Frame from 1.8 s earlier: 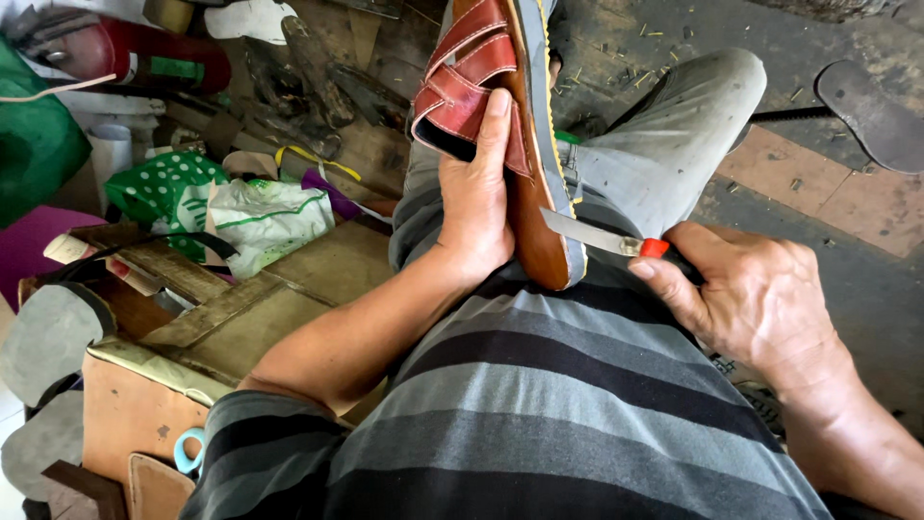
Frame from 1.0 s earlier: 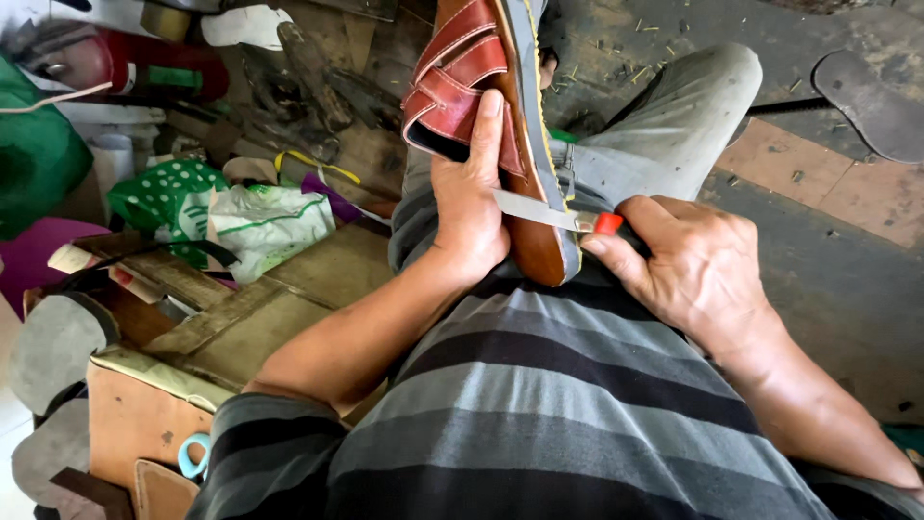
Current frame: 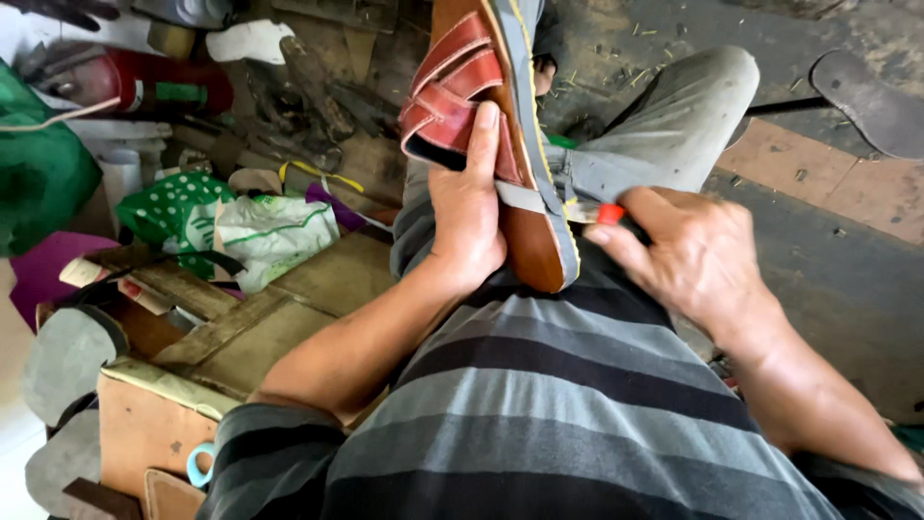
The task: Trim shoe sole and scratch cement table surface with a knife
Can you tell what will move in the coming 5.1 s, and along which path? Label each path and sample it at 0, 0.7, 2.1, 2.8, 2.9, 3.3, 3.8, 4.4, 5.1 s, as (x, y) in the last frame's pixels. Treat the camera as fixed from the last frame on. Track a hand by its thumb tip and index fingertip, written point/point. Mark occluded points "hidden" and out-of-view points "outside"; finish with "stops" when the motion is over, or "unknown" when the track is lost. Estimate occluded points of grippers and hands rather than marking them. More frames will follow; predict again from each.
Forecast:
red and black utility knife: (609, 214) (598, 192) (694, 172) (655, 221) (654, 215) (640, 211) (593, 193) (606, 192) (647, 127)
left hand: (487, 116)/(481, 98) (486, 115)/(481, 101) (519, 147)/(422, 85) (492, 121)/(493, 102) (494, 122)/(493, 104) (494, 123)/(492, 100) (492, 121)/(488, 100) (493, 120)/(496, 100) (498, 120)/(498, 97)
right hand: (596, 240)/(645, 241) (579, 214)/(628, 206) (624, 236)/(623, 199) (650, 246)/(665, 226) (645, 243)/(680, 236) (631, 244)/(697, 248) (575, 217)/(638, 212) (590, 223)/(637, 209) (643, 128)/(660, 168)

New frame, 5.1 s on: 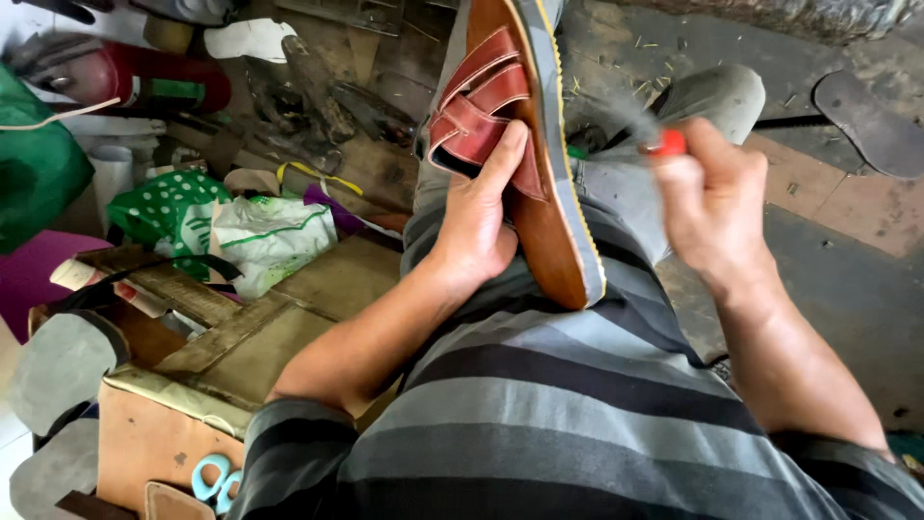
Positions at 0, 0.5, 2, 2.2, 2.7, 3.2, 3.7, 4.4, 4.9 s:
red leather sandal: (528, 147) (514, 148) (497, 134) (515, 168) (514, 151) (549, 161) (550, 156) stops
red and black utility knife: (666, 143) (690, 193) (752, 180) (679, 247) (598, 197) (659, 260) (639, 233) (644, 229) (627, 188)
left hand: (519, 132)/(517, 108) (524, 187)/(414, 104) (394, 112)/(350, 2) (472, 125)/(442, 45) (487, 117)/(463, 60) (528, 131)/(498, 35) (532, 130)/(509, 41) (536, 125)/(512, 37) (538, 126)/(511, 35)
right hand: (663, 144)/(677, 182) (595, 294)/(594, 222) (616, 230)/(632, 181) (567, 290)/(603, 238) (536, 265)/(560, 221) (655, 282)/(668, 270) (626, 259)/(665, 256) (634, 255)/(667, 255) (612, 211)/(643, 201)

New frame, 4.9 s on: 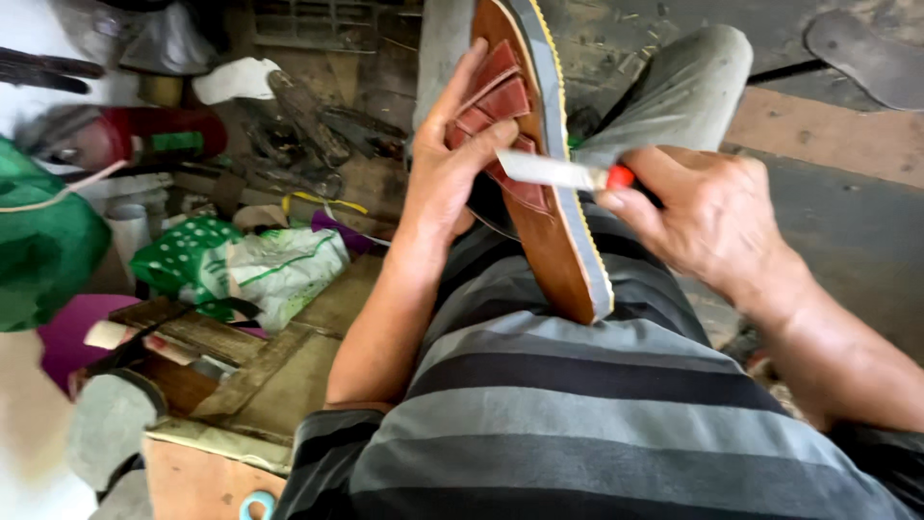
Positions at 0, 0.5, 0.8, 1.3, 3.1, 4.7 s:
red leather sandal: (537, 153) (536, 153) (537, 150) (536, 150) (536, 170) (511, 176)
red and black utility knife: (618, 178) (640, 209) (616, 195) (614, 177) hidden outside
left hand: (518, 130)/(478, 45) (517, 129)/(479, 45) (517, 129)/(477, 44) (519, 124)/(479, 40) (514, 134)/(487, 47) (484, 156)/(449, 78)
right hand: (605, 203)/(636, 188) (635, 240)/(665, 234) (605, 216)/(640, 205) (603, 202)/(631, 187) outside outside

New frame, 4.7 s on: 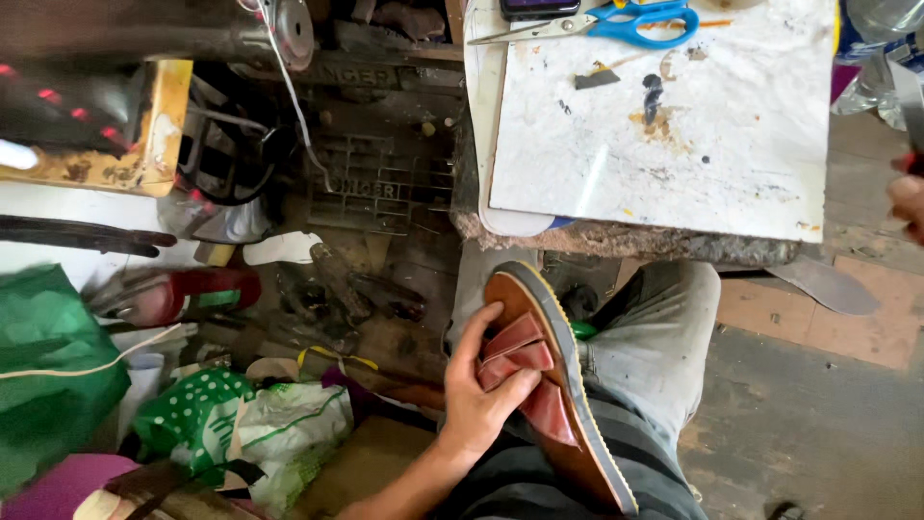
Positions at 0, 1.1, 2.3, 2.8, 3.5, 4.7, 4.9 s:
red leather sandal: (553, 387) (411, 192) (558, 363) (576, 358) (575, 355) stops
red and black utility knife: (915, 144) (706, 304) (710, 331) (696, 422) (691, 426) (657, 403) (645, 395)
left hand: (532, 371)/(502, 307) (420, 193)/(334, 72) (537, 341)/(513, 285) (560, 344)/(522, 281) (563, 341)/(518, 269) stops
right hand: (890, 189)/(883, 178) (702, 293)/(687, 299) (714, 331)/(689, 327) (710, 445)/(697, 425) (688, 445)/(710, 429) (651, 426)/(666, 400) (642, 416)/(659, 387)

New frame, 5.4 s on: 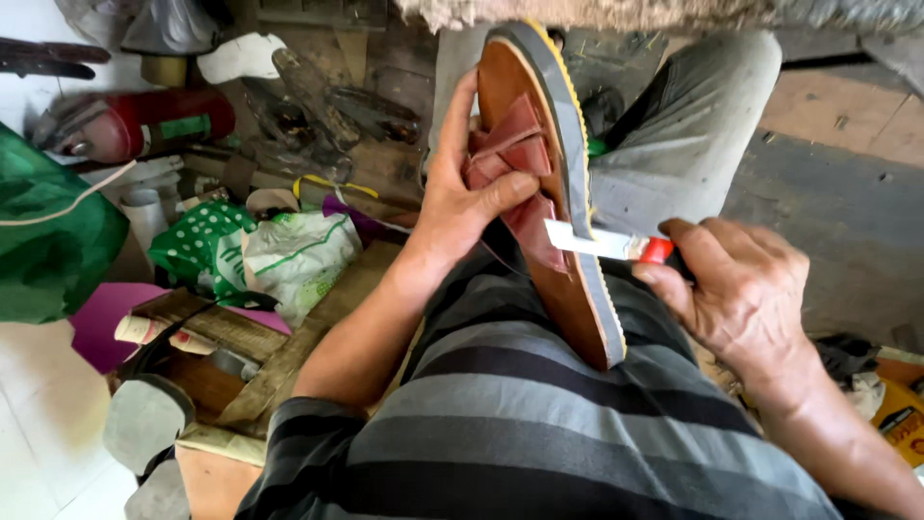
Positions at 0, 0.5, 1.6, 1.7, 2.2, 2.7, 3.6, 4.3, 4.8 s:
red and black utility knife: (654, 250) (640, 230) (726, 184) (707, 212) (662, 228) (651, 219) (640, 159) outside outside
left hand: (527, 179)/(475, 70) (528, 175)/(476, 65) (533, 172)/(478, 60) (533, 173)/(482, 59) (529, 173)/(474, 63) (528, 173)/(478, 62) (531, 173)/(479, 59) (547, 175)/(489, 63) (550, 185)/(498, 49)
right hand: (641, 274)/(669, 237) (621, 254)/(657, 206) (721, 201)/(716, 190) (708, 231)/(704, 222) (645, 252)/(682, 230) (631, 242)/(667, 203) (618, 191)/(664, 152) outside unknown

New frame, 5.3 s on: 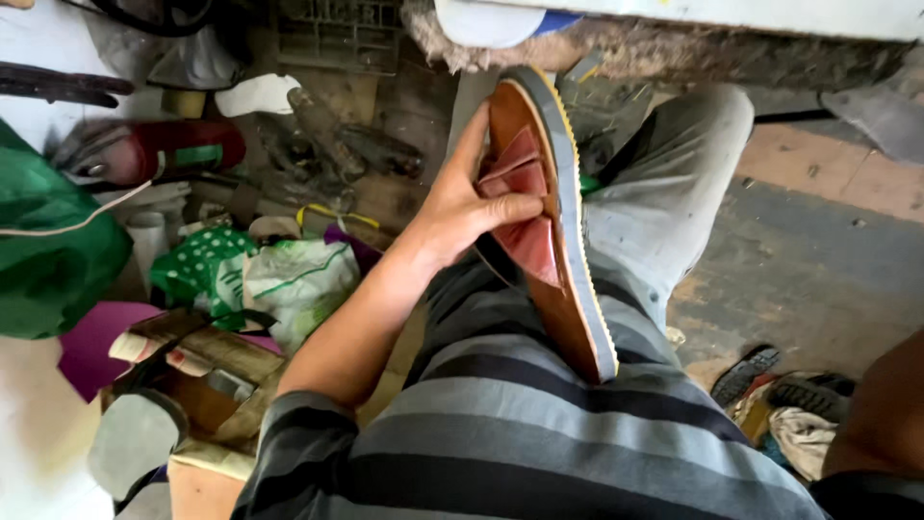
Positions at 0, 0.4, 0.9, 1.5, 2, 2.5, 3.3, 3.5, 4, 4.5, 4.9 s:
red and black utility knife: (753, 205) (666, 278) (641, 261) (634, 247) (655, 143) (635, 261) (618, 204) (656, 202) (627, 240) (629, 232) (618, 206)
left hand: (560, 210)/(501, 97) (528, 206)/(499, 100) (528, 203)/(492, 98) stops
right hand: (838, 170)/(828, 156) (668, 298)/(665, 270) (632, 277)/(653, 263) (624, 254)/(644, 246) (649, 158)/(664, 187) (630, 275)/(647, 267) (601, 226)/(628, 217) (645, 216)/(656, 221) (615, 257)/(641, 250) (616, 248)/(641, 236) (602, 223)/(638, 219)

